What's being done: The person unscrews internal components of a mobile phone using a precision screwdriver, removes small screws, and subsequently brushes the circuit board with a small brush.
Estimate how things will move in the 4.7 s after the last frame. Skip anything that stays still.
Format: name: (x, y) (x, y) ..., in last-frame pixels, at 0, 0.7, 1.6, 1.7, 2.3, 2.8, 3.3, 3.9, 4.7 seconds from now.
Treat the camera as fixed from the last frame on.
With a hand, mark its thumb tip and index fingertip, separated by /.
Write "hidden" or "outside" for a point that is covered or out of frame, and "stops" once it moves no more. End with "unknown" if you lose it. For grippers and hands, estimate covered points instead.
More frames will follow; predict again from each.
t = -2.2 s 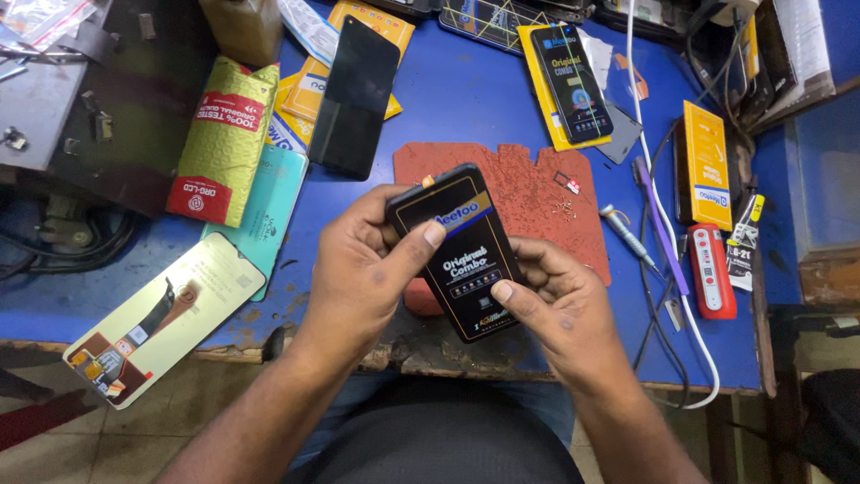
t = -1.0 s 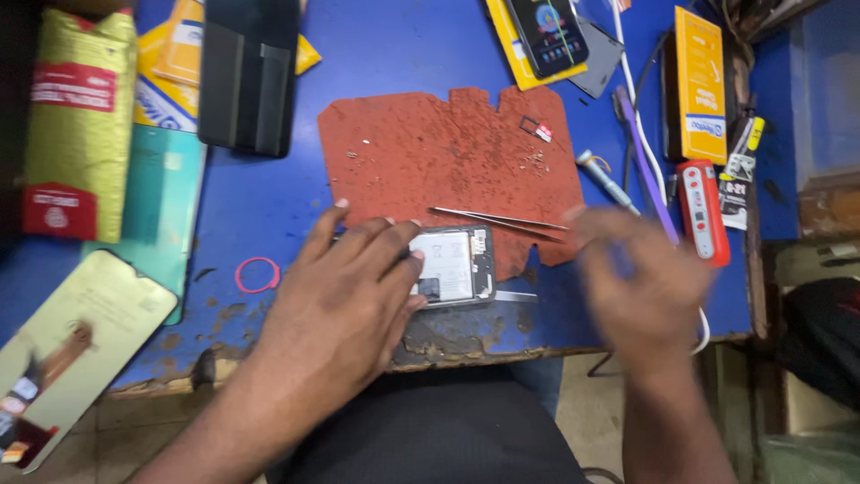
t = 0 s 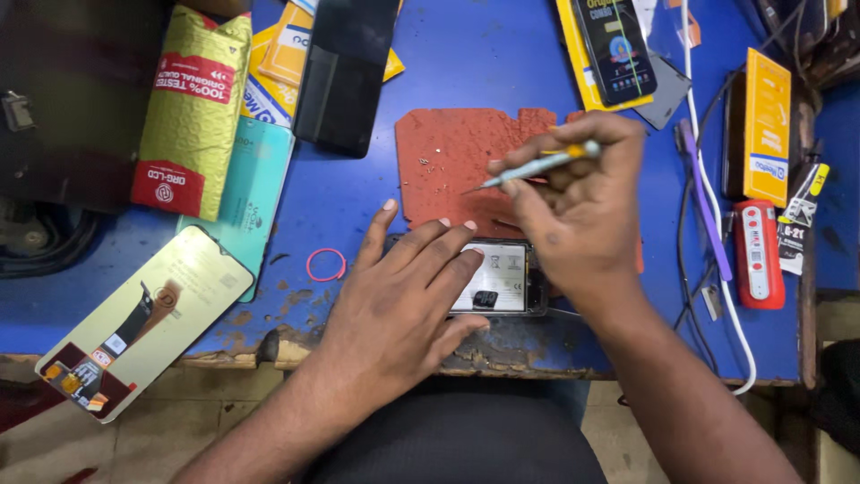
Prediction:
black smartphone with open back: (464, 276) (453, 272) (459, 271) (458, 270) (452, 274) (448, 273) (449, 273) (452, 275) (440, 272)
light blue precision screwdriver: (537, 167) (551, 192) (525, 229) (524, 229) (475, 244) (485, 236) (475, 235) (520, 165) (522, 245)
left hand: (479, 326)/(476, 255) (456, 328)/(440, 230) (433, 323)/(433, 267) (431, 321)/(431, 265) (424, 328)/(426, 267) (421, 327)/(422, 271) (420, 327)/(421, 271) (424, 327)/(424, 268) (406, 293)/(400, 253)
right hand: (512, 178)/(563, 136) (515, 198)/(577, 161) (497, 238)/(549, 208) (494, 238)/(546, 208) (452, 261)/(475, 230) (445, 243)/(463, 212) (437, 259)/(455, 221) (478, 172)/(521, 129) (484, 256)/(542, 216)

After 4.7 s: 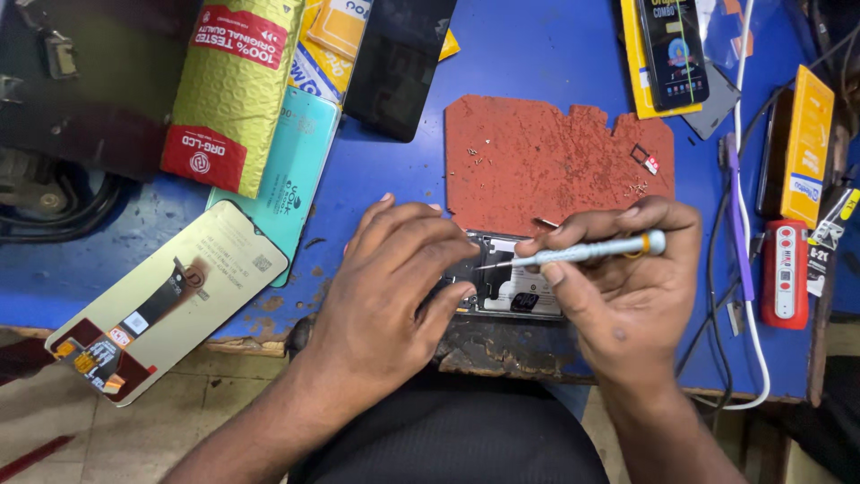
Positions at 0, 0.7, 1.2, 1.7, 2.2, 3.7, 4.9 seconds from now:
black smartphone with open back: (508, 276) (508, 281) (505, 283) (504, 282) (505, 283) (520, 289) (517, 283)
light blue precision screwdriver: (578, 253) (563, 288) (558, 291) (556, 289) (532, 284) (587, 179) (570, 279)
left hand: (467, 293)/(468, 252) (462, 292)/(457, 278) (470, 298)/(464, 274) (467, 330)/(480, 230) (466, 329)/(477, 233) (460, 329)/(463, 220) (463, 286)/(459, 274)
right hand: (552, 263)/(621, 230) (528, 295)/(602, 271) (527, 303)/(595, 271) (528, 290)/(584, 277) (504, 294)/(545, 266) (559, 186)/(623, 158) (535, 288)/(614, 262)

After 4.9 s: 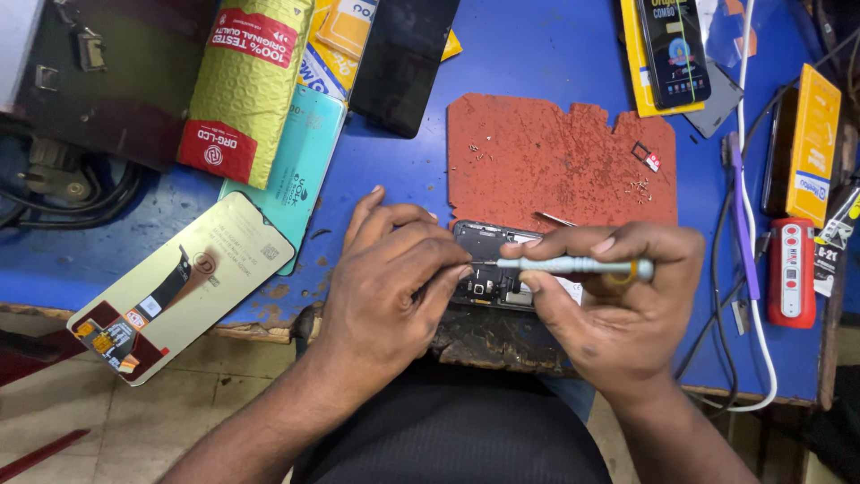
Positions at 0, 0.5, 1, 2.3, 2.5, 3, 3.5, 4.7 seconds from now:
light blue precision screwdriver: (567, 265) (571, 311) (555, 318) (612, 224) (591, 159) (549, 166) (565, 241) (567, 263)
left hand: (464, 274)/(461, 262) (478, 318)/(494, 230) (481, 313)/(490, 227) (482, 317)/(493, 226) (484, 300)/(475, 216) (435, 253)/(432, 222) (458, 259)/(446, 247) (458, 273)/(438, 261)
right hand: (534, 276)/(608, 247) (542, 313)/(593, 294) (523, 325)/(575, 304) (576, 231)/(629, 195) (558, 165)/(620, 136) (519, 177)/(579, 143) (530, 255)/(604, 216) (540, 270)/(617, 238)

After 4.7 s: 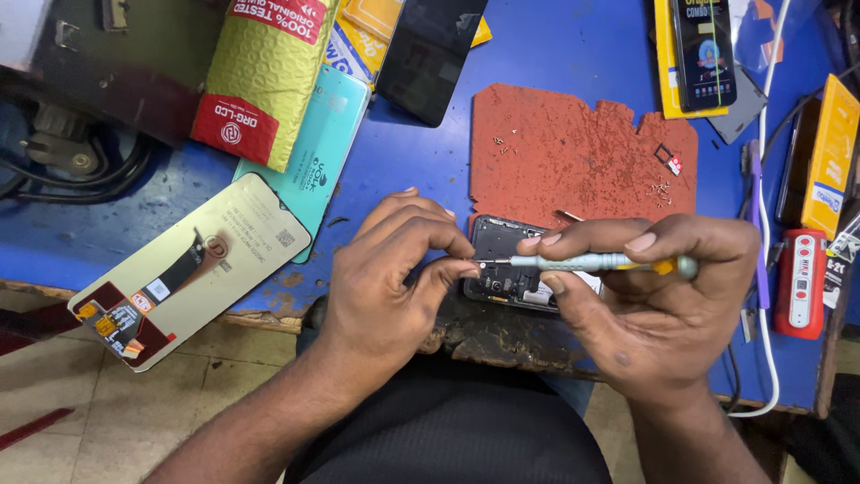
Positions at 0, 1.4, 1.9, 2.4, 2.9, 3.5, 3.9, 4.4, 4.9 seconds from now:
light blue precision screwdriver: (594, 262) (741, 295) (683, 303) (688, 294) (683, 274) (681, 277) (679, 277) (699, 298) (683, 285)
left hand: (475, 267)/(455, 254) (492, 308)/(509, 208) (539, 313)/(559, 273) (540, 313)/(549, 281) (539, 313)/(552, 277) (563, 326)/(597, 271) (556, 326)/(597, 274) (559, 325)/(601, 273) (501, 155)/(507, 153)
right hand: (563, 268)/(650, 239) (697, 294)/(806, 286) (641, 301)/(722, 290) (652, 296)/(731, 282) (665, 277)/(725, 254) (660, 279)/(724, 264) (656, 279)/(721, 263) (662, 294)/(744, 292) (651, 291)/(695, 273)

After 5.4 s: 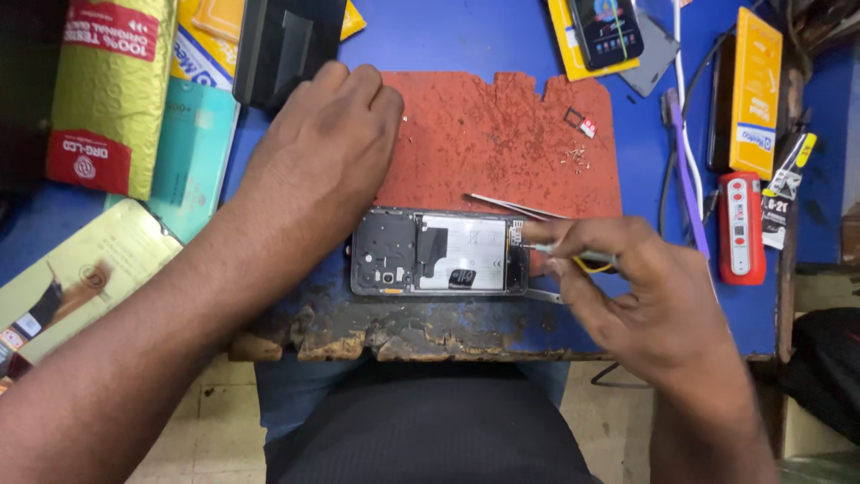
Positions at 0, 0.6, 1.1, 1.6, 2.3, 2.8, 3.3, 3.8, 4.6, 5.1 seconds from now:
light blue precision screwdriver: (575, 251) (688, 220) (656, 236) (640, 225) (589, 221) (587, 226) (578, 232) (574, 224) (591, 221) (627, 231)
left hand: (373, 139)/(383, 123) (512, 189)/(507, 179) (530, 213)/(508, 193) (532, 245)/(507, 204) (444, 84)/(426, 77) (409, 100)/(396, 95) (399, 112)/(394, 104) (409, 112)/(404, 105) (510, 172)/(495, 184) (505, 162)/(494, 188)
right hand: (550, 250)/(579, 224) (646, 225)/(744, 221) (614, 228)/(705, 238) (595, 225)/(690, 209) (549, 225)/(613, 192) (557, 229)/(601, 201) (549, 232)/(587, 206) (549, 221)/(588, 193) (557, 220)/(618, 188) (589, 217)/(695, 220)

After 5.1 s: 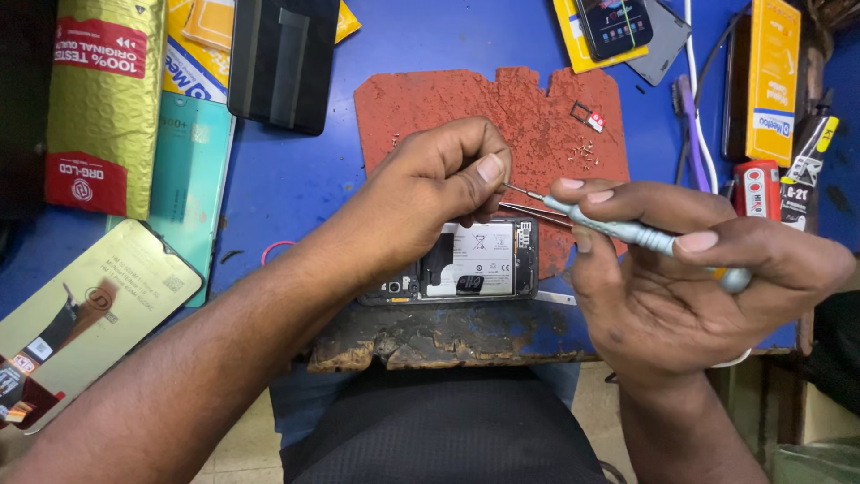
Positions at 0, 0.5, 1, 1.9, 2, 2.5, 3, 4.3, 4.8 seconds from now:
light blue precision screwdriver: (632, 234) (638, 225) (602, 301) (582, 329) (593, 314) (583, 304) (577, 311) (668, 283) (644, 293)
left hand: (505, 163)/(494, 189) (506, 181)/(489, 196) (481, 125)/(472, 142) (396, 130)/(390, 123) (403, 135)/(401, 132) (391, 142)/(391, 132) (381, 134)/(383, 141) (525, 240)/(518, 230) (523, 233)/(516, 227)
right hand: (592, 219)/(703, 223) (582, 220)/(700, 205) (566, 302)/(629, 286) (554, 323)/(604, 304) (547, 313)/(602, 293) (550, 316)/(604, 297) (552, 319)/(601, 300) (627, 266)/(744, 285) (601, 277)/(710, 284)

